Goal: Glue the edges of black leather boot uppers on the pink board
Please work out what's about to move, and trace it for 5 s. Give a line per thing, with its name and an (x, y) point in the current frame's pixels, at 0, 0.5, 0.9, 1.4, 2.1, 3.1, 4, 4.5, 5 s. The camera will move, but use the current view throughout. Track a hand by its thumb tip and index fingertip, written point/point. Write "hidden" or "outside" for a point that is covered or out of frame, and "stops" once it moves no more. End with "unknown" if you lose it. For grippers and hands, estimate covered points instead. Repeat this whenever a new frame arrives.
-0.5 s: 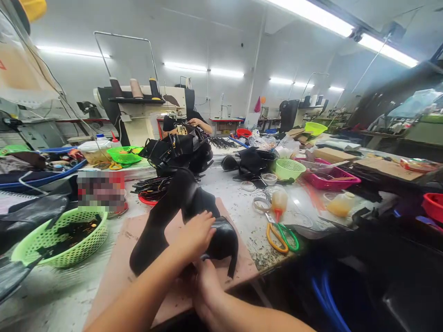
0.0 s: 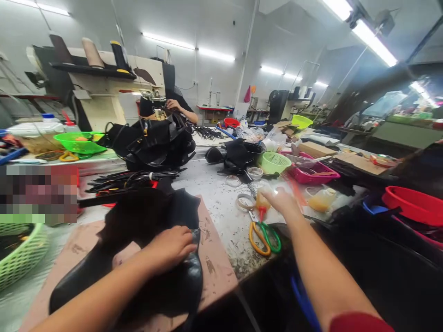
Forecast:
glue squeeze bottle with red nozzle: (263, 200) (274, 186) (234, 190) (224, 189) (224, 190) (224, 197) (228, 208) (231, 218) (234, 231)
left hand: (193, 246)/(192, 244) (192, 228)/(194, 214) (192, 229)/(193, 214) (194, 230)/(194, 215) (194, 230)/(194, 214) (196, 230)/(195, 214) (202, 261)/(194, 216) (199, 274)/(196, 222) (196, 281)/(197, 222)
right hand: (261, 191)/(267, 191) (276, 176)/(278, 182) (235, 190)/(235, 191) (220, 191)/(227, 188) (220, 192)/(229, 188) (221, 199)/(228, 196) (226, 210)/(232, 205) (229, 221)/(235, 216) (230, 233)/(237, 226)

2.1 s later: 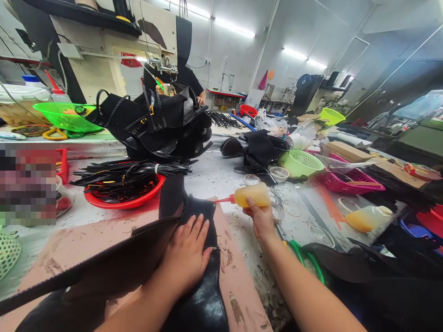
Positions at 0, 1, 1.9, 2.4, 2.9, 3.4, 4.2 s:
glue squeeze bottle with red nozzle: (251, 196) (253, 208) (262, 227) (268, 244) (274, 266) (290, 286) (290, 287)
left hand: (208, 245)/(208, 223) (211, 246)/(208, 223) (221, 297)/(208, 225) (218, 317)/(212, 235) (214, 328)/(212, 235) stops
right hand: (246, 198)/(254, 192) (248, 210)/(253, 203) (259, 229)/(262, 219) (264, 246)/(267, 235) (269, 269)/(271, 251) (286, 291)/(283, 263) (281, 301)/(290, 259)

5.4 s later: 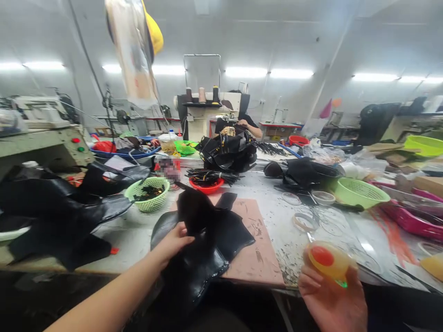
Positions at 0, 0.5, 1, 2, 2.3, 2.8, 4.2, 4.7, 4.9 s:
black leather boot upper: (201, 242) (192, 221) (195, 211) (192, 210) (191, 214) (190, 205) (202, 217) stops
glue squeeze bottle with red nozzle: (330, 262) (346, 272) (364, 282) (244, 201) (244, 191) (237, 200) (291, 215) (284, 213) (284, 214)
left hand: (191, 237)/(192, 228) (200, 190)/(198, 194) (220, 204)/(219, 203) (181, 222)/(185, 211) (185, 216)/(186, 216) (191, 203)/(181, 202) (231, 232)/(235, 218) (226, 245)/(237, 219) (227, 245)/(237, 220)

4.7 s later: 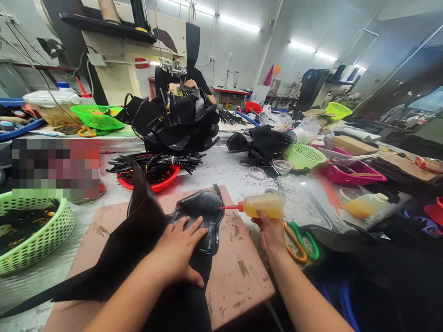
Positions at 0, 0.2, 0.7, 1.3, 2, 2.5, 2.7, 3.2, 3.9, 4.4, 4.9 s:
glue squeeze bottle with red nozzle: (262, 206) (262, 207) (261, 209) (257, 213) (262, 234) (263, 251) (262, 261) (269, 292) (277, 284) (273, 316) (271, 281)
left hand: (198, 284)/(206, 229) (199, 283)/(206, 230) (199, 284)/(206, 230) (200, 285)/(207, 231) (195, 307)/(208, 231) (195, 315)/(210, 230) (196, 317)/(210, 231) unknown
right hand: (257, 209)/(260, 202) (257, 209)/(260, 203) (255, 213)/(258, 205) (251, 216)/(258, 203) (256, 239)/(261, 222) (255, 260)/(261, 237) (254, 272)/(260, 246) (261, 308)/(263, 268) (275, 312)/(271, 265) outside/(270, 278) (264, 300)/(271, 260)

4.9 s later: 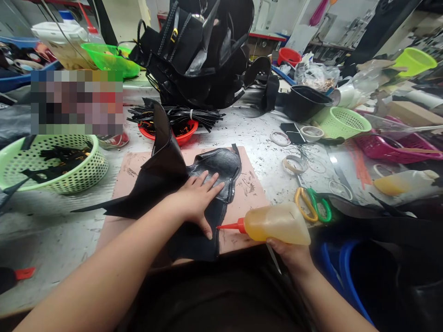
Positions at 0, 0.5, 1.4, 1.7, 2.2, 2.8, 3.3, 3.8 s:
glue squeeze bottle with red nozzle: (276, 224) (279, 211) (278, 195) (279, 198) (276, 188) (278, 175) (280, 174) (287, 171)
right hand: (267, 235)/(278, 210) (269, 219)/(285, 199) (266, 201)/(281, 185) (268, 205)/(282, 187) (266, 194)/(280, 180) (269, 180)/(288, 165) (270, 177)/(290, 164) (290, 171)/(282, 162)

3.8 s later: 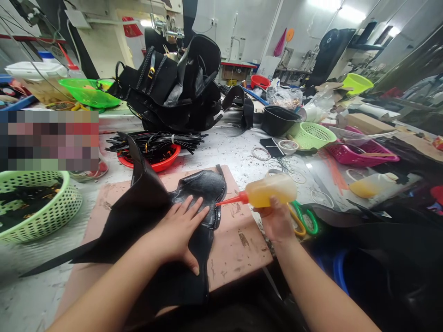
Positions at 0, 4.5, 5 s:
glue squeeze bottle with red nozzle: (269, 192) (258, 181) (258, 181)

